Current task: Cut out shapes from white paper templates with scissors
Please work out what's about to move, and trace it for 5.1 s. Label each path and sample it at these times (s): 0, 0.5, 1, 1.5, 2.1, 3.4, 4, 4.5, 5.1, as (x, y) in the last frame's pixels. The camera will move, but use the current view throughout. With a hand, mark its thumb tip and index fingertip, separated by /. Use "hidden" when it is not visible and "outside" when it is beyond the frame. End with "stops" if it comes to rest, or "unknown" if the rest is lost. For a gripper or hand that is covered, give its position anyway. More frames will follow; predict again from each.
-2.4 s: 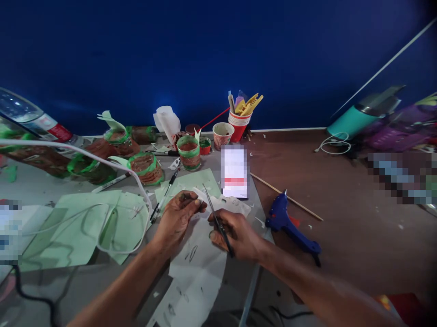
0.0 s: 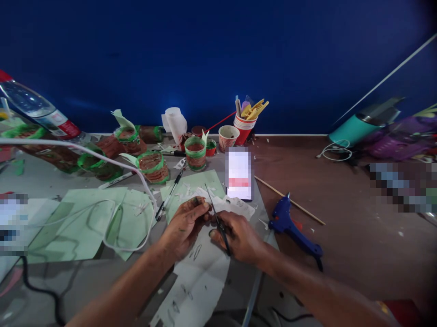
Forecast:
small white paper cutout: (210, 207) (209, 206) (207, 204) (204, 200) (197, 192) (202, 196) (200, 194) (202, 195) (196, 192)
left hand: (210, 206)/(206, 208) (211, 205)/(207, 206) (209, 203)/(204, 204) (206, 201)/(201, 203) (201, 196)/(190, 189) (204, 198)/(203, 206) (199, 195)/(201, 199) (205, 197)/(203, 203) (198, 195)/(197, 200)
right hand: (215, 233)/(221, 233) (214, 233)/(214, 230) stops

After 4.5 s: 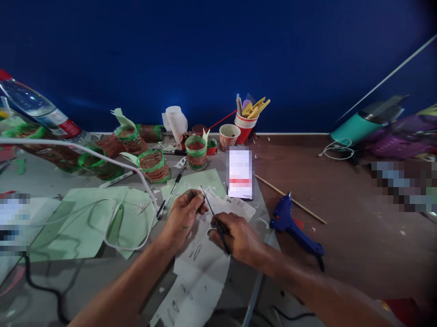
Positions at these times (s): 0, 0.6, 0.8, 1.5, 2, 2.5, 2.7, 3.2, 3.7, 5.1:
small white paper cutout: (203, 193) (197, 191) (202, 194) (208, 198) (208, 202) (208, 203) (207, 201) (206, 198) (205, 199) (209, 204)
left hand: (206, 196)/(204, 202) (199, 194)/(198, 199) (204, 196)/(202, 203) (209, 200)/(205, 205) (211, 203)/(207, 210) (210, 203)/(207, 209) (208, 201)/(207, 207) (205, 200)/(204, 207) (204, 201)/(204, 211) (211, 204)/(207, 208)

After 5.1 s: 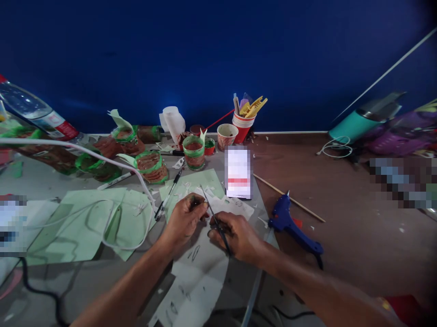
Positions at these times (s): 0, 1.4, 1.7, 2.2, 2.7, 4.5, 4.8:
left hand: (209, 204)/(205, 208) (206, 204)/(204, 211) (204, 207)/(204, 212) (201, 203)/(201, 209) (201, 201)/(201, 208) (133, 203)/(133, 206) (134, 203)/(133, 206)

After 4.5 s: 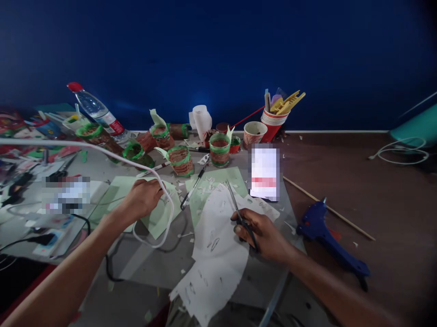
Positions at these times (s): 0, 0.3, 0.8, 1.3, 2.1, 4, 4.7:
black-handled scissors: (241, 218) (241, 218) (240, 219) (240, 217) (259, 204) (277, 209) (285, 204)
large white paper template: (217, 257) (217, 257) (217, 257) (217, 257) (235, 261) (227, 166) (239, 163)
left hand: (163, 190)/(163, 193) (164, 191)/(163, 194) (149, 180)/(151, 179) unknown
right hand: (232, 227)/(233, 225) (232, 227)/(233, 224) (233, 229)/(233, 226) (232, 228)/(234, 224) (258, 214)/(249, 210) (267, 230)/(258, 207) (276, 222)/(267, 201)

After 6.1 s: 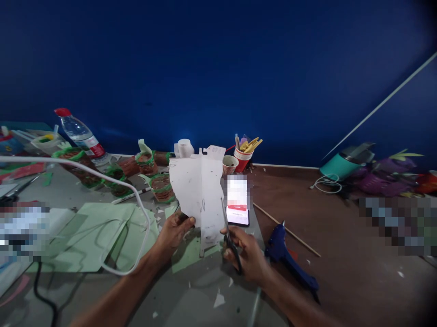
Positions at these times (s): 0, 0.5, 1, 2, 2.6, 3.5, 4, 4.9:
black-handled scissors: (227, 233) (226, 244) (214, 259) (213, 280) (210, 278) (219, 272) (211, 273) (217, 279)
large white paper template: (201, 193) (194, 190) (194, 189) (195, 191) (192, 188) (192, 188) (190, 188) (195, 189)
left hand: (196, 218)/(198, 210) (192, 214)/(192, 208) (192, 216)/(194, 208) (192, 218)/(194, 206) (193, 218)/(192, 204) (192, 217)/(193, 202) (192, 217)/(193, 204) (192, 224)/(198, 219)
right hand: (221, 251)/(220, 234) (219, 254)/(219, 230) (213, 284)/(211, 244) (222, 308)/(201, 258) (220, 293)/(209, 264) (234, 293)/(209, 254) (222, 293)/(215, 267) (217, 314)/(207, 271)

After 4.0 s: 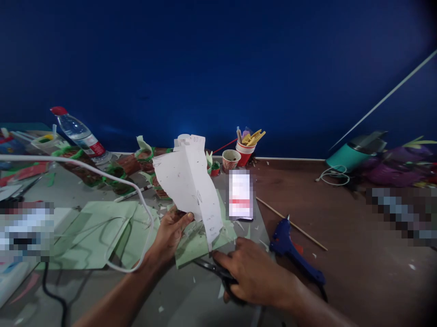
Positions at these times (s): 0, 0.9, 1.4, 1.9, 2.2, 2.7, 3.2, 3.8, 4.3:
black-handled scissors: (216, 269) (221, 276) (217, 278) (219, 279) (213, 270) (207, 249) (205, 253) (210, 250) (208, 248)
left hand: (194, 214)/(195, 201) (194, 221)/(200, 215) (195, 221)/(199, 223) (193, 229)/(195, 225) (189, 216)/(190, 217) (194, 217)/(191, 219) (191, 213)/(190, 217) (195, 219)/(195, 215) (200, 224)/(198, 219)
right hand: (227, 288)/(219, 263) (222, 310)/(211, 267) (214, 309)/(207, 276) (215, 305)/(208, 286) (214, 304)/(206, 277) (220, 266)/(209, 240) (219, 267)/(211, 250) (220, 267)/(214, 244) (217, 268)/(212, 247)

